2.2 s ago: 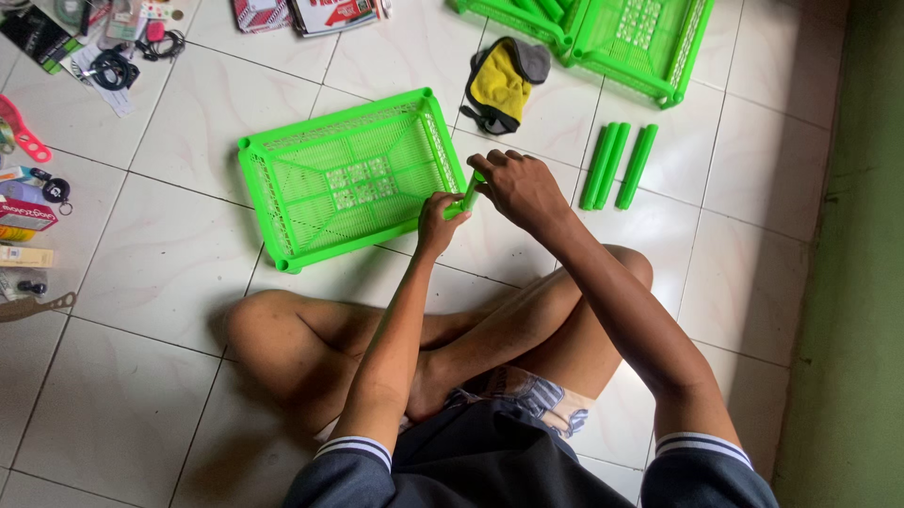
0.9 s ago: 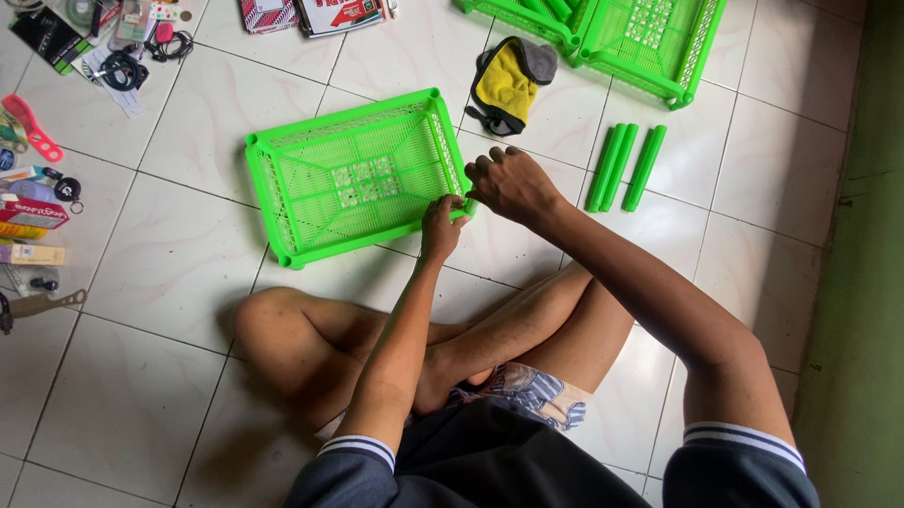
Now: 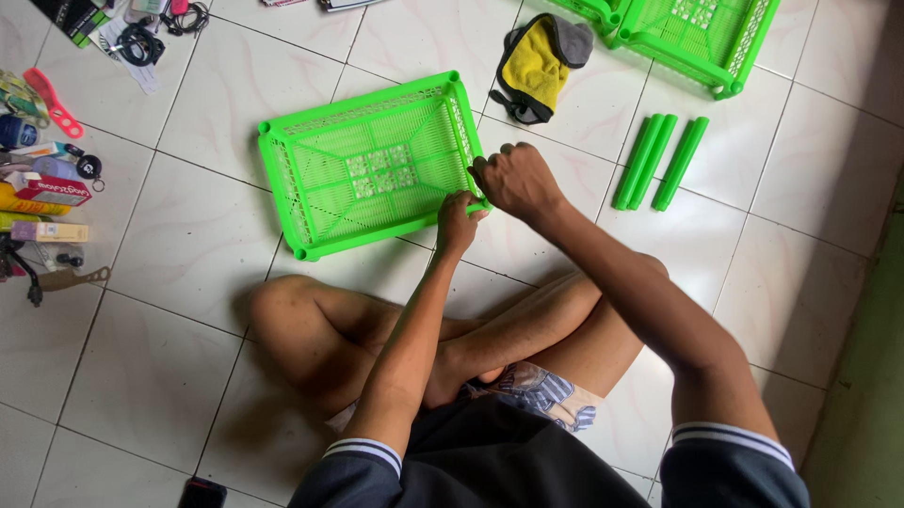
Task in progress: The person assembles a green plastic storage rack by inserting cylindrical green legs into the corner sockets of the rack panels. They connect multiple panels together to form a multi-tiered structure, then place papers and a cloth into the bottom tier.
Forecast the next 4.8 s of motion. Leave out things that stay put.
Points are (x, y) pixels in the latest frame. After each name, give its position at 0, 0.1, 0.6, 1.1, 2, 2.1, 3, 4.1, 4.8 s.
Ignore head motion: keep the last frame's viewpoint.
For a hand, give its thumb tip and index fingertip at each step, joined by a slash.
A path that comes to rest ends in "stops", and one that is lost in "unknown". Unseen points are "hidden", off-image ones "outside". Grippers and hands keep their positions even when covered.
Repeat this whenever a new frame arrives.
green plastic rack tray: (374, 167) (373, 167) (371, 165) (375, 159) (378, 155) (379, 157) (390, 144) (401, 162) (384, 142)
green cylindrical leg: (482, 195) (480, 196) (481, 194) (482, 191) (492, 186) (492, 186) (516, 159) (517, 87) (420, 32)
green cylindrical leg: (637, 161) (637, 161) (637, 161) (637, 161) (637, 161) (637, 161) (638, 129) (541, 177) (498, 187)
left hand: (486, 211)/(477, 203) (485, 211)/(476, 205) (480, 206)/(473, 189) (481, 212)/(471, 205) (484, 209)/(478, 199) (485, 207)/(477, 199) (436, 206)/(415, 188) (389, 269)/(382, 239) (458, 230)/(440, 211)
right hand: (479, 173)/(490, 175) (483, 170)/(493, 172) (455, 185)/(467, 197) (489, 143)/(489, 180) (519, 143)/(497, 157) (551, 131)/(551, 136) (610, 157)/(614, 163) (515, 200)/(521, 191) (480, 212)/(481, 200)

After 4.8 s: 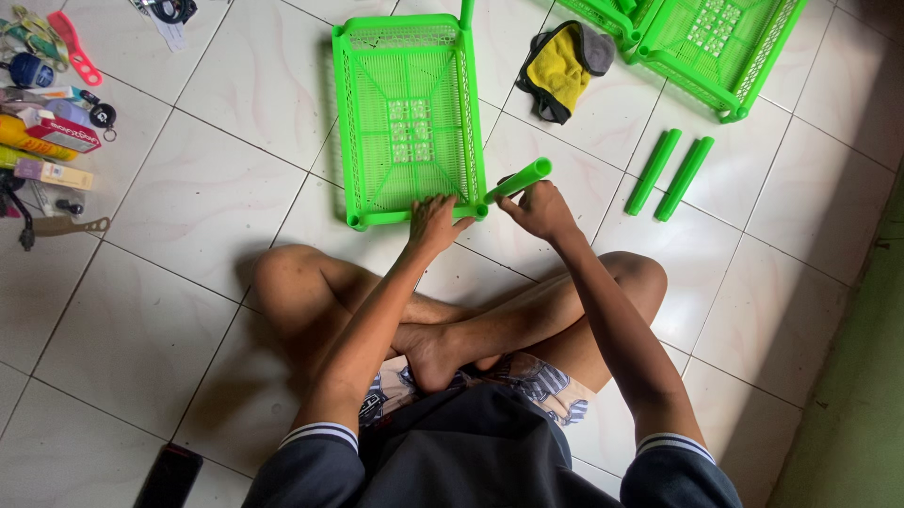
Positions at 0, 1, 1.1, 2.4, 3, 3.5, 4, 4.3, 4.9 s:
green plastic rack tray: (408, 124) (417, 125) (416, 125) (417, 130) (418, 126) (400, 143) (411, 143) (391, 161) (396, 150)
green cylindrical leg: (466, 13) (479, 19) (479, 19) (479, 19) (479, 19) outside outside (274, 55) (273, 56)
green cylindrical leg: (517, 181) (501, 184) (498, 183) hidden (495, 199) (520, 151) (533, 115) (490, 59) (494, 44)
green cylindrical leg: (653, 172) (653, 172) (653, 172) (653, 172) (653, 172) (653, 172) (626, 163) (598, 135) (526, 177)
left hand: (471, 220)/(455, 200) (492, 215)/(486, 201) (493, 215)/(485, 200) (493, 217)/(489, 202) (467, 223)/(455, 205) (490, 205)/(472, 197) (490, 209)/(467, 221) (489, 192)/(475, 197) (476, 206)/(475, 185)
right hand: (499, 201)/(501, 190) (484, 197)/(497, 169) (487, 192)/(492, 172) (457, 137)/(478, 105) (530, 132)/(531, 125) (601, 183)/(623, 174) (600, 190)/(621, 182) (565, 172)/(569, 161) (505, 199)/(505, 185)

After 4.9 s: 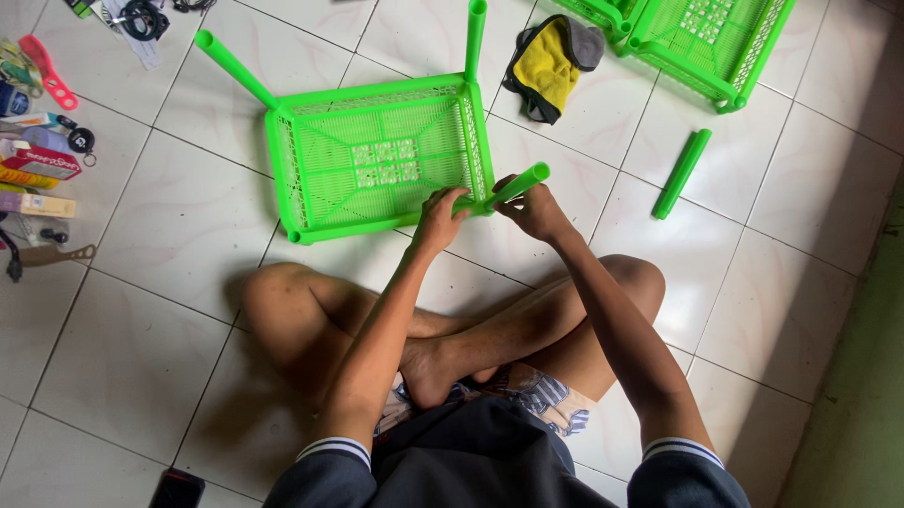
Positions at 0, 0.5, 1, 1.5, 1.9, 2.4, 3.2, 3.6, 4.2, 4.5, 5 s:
green cylindrical leg: (516, 186) (501, 188) (513, 185) (508, 190) (507, 191) (492, 209) hidden hidden hidden hidden (496, 194)
left hand: (467, 211)/(466, 190) (491, 211)/(491, 198) (480, 212)/(486, 197) (481, 211)/(485, 195) (497, 212)/(491, 195) (482, 212)/(485, 196) (484, 216)/(481, 204) (485, 215)/(484, 194) (485, 210)/(483, 190) (486, 210)/(481, 193) (484, 211)/(484, 198)
right hand: (496, 205)/(495, 191) (494, 208)/(493, 197) (497, 206)/(496, 193) (495, 209)/(495, 194) (493, 200)/(488, 162) (508, 198)/(499, 188) (454, 147)/(473, 118) (449, 152)/(477, 121) (449, 136)/(474, 90) (444, 155)/(465, 135) (502, 198)/(505, 182)

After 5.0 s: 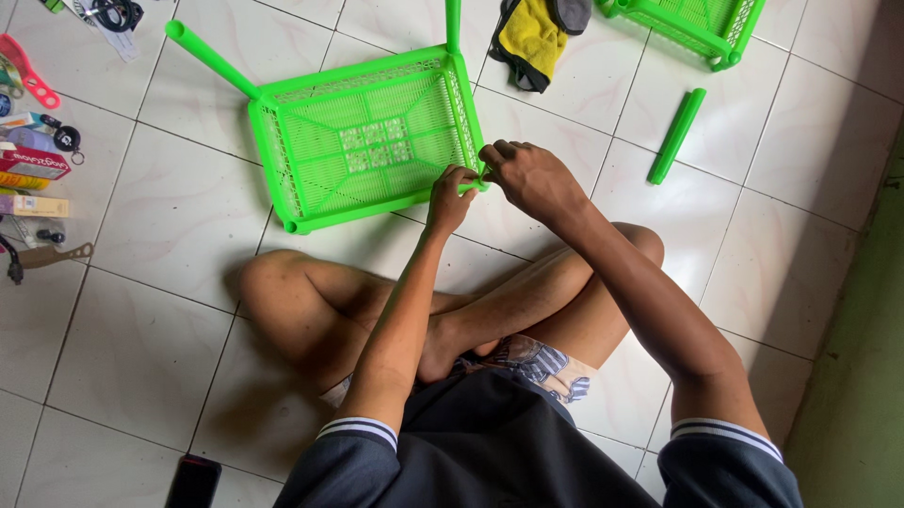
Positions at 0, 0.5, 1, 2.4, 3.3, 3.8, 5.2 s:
green plastic rack tray: (369, 141) (367, 143) (371, 128) (390, 114) (394, 100) stops
green cylindrical leg: (215, 61) (215, 61) (214, 51) (279, 178) (312, 192) stops
green cylindrical leg: (453, 24) (453, 24) outside outside outside stops
green cylindrical leg: (486, 172) (489, 172) (491, 142) outside outside stops
green cylindrical leg: (677, 135) (677, 135) (682, 123) (538, 145) (484, 175) (474, 183) (453, 209)
left hand: (475, 191)/(474, 177) (475, 193)/(472, 178) (440, 183)/(428, 175) (456, 182)/(435, 191) (467, 199)/(459, 189) (464, 199)/(458, 185) (466, 199)/(465, 180)
right hand: (489, 176)/(491, 160) (492, 153)/(501, 128) (647, 160)/(670, 146) (509, 167)/(518, 160) (480, 176)/(485, 169) (470, 188)/(473, 179) (479, 179)/(475, 172)

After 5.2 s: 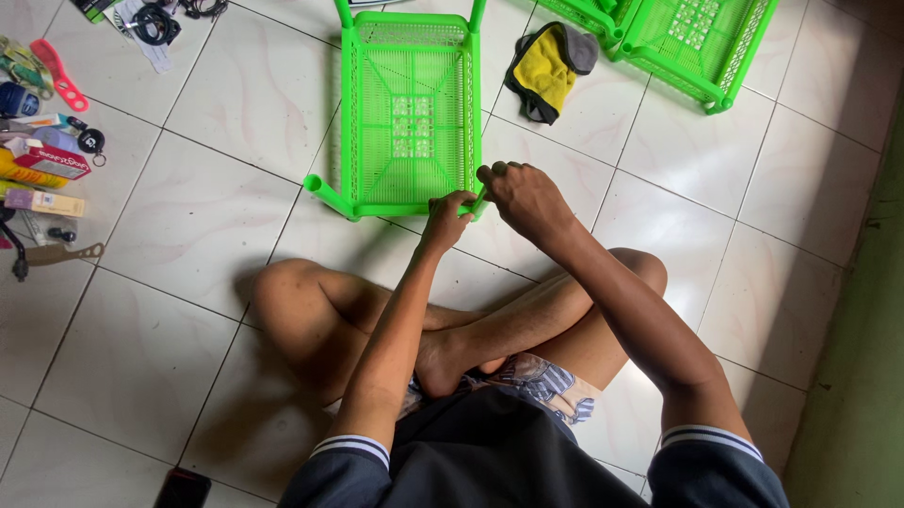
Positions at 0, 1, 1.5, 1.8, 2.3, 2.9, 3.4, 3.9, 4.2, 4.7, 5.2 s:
green plastic rack tray: (411, 120) (411, 122) (411, 119) (399, 118) (358, 85) stops
green cylindrical leg: (331, 198) (331, 198) (331, 198) (304, 187) (221, 108) stops
green cylindrical leg: (345, 13) (345, 13) (345, 13) outside outside stops
green cylindrical leg: (477, 16) (477, 16) (477, 16) outside outside stops
green cylindrical leg: (480, 199) (474, 191) (471, 187) (462, 200) (379, 166) stops
yellow and grey cloth: (549, 71) (549, 71) (549, 71) (549, 71) (558, 22) (654, 124) stops
green plastic rack tray: (589, 17) (589, 17) (589, 17) (589, 17) (589, 17) (589, 17) outside outside outside outside outside
green plastic rack tray: (692, 30) (692, 30) (692, 30) (692, 30) (692, 30) (692, 30) (692, 30) (692, 30) (692, 30) (677, 27) (671, 32)
left hand: (474, 217)/(473, 198) (473, 221)/(470, 197) (473, 219)/(467, 200) (461, 223)/(451, 205) (454, 221)/(439, 211) (531, 66)/(525, 56) (537, 49)/(531, 32) (524, 131)/(519, 117) (520, 134)/(516, 118) (530, 131)/(523, 116) (526, 155)/(517, 140)
right hand: (495, 187)/(490, 181) (443, 175)/(467, 189) (442, 187)/(463, 179) (459, 172)/(467, 163) (505, 111)/(521, 89) (558, 37)/(590, 13) (549, 45)/outside (547, 98)/(555, 89) (612, 67)/(638, 33) (604, 124)/(613, 98) (548, 114)/(551, 101)

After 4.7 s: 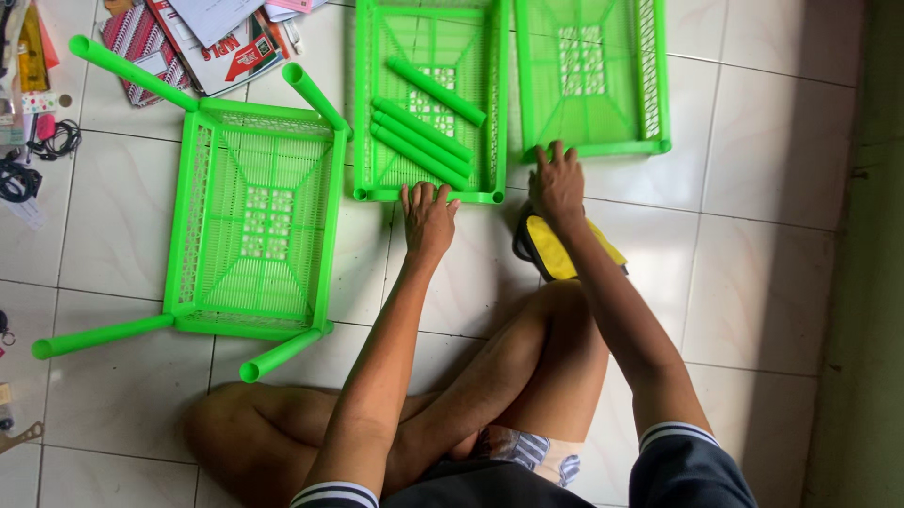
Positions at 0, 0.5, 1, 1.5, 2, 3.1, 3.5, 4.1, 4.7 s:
green plastic rack tray: (431, 96) (428, 119) (427, 129) (418, 130) (433, 127) stops
green plastic rack tray: (589, 61) (573, 103) stops
green cylindrical leg: (436, 90) (436, 90) (444, 104) (543, 107) (566, 115) stops
green cylindrical leg: (422, 128) (422, 128) (422, 128) (422, 128) (421, 157) (556, 110) stops
green cylindrical leg: (421, 144) (421, 144) (421, 144) (421, 144) (421, 144) (431, 149) (469, 100) (543, 101) (543, 101)
green cylindrical leg: (420, 158) (420, 158) (420, 158) (420, 158) (420, 158) (420, 158) (420, 158) (420, 158) (510, 94)
left hand: (459, 203)/(448, 189) (462, 224)/(449, 209) (477, 212)/(466, 205) (485, 202)/(475, 196) (445, 203)/(436, 194) (447, 203)/(440, 209) stops
right hand: (534, 176)/(537, 150) (476, 174)/(476, 160) (475, 151)/(481, 145) (525, 151)/(549, 139) (462, 180)/(469, 179) (471, 174)/(473, 170) (485, 152)/(494, 153) (498, 159)/(507, 136) (512, 138)/(526, 132)

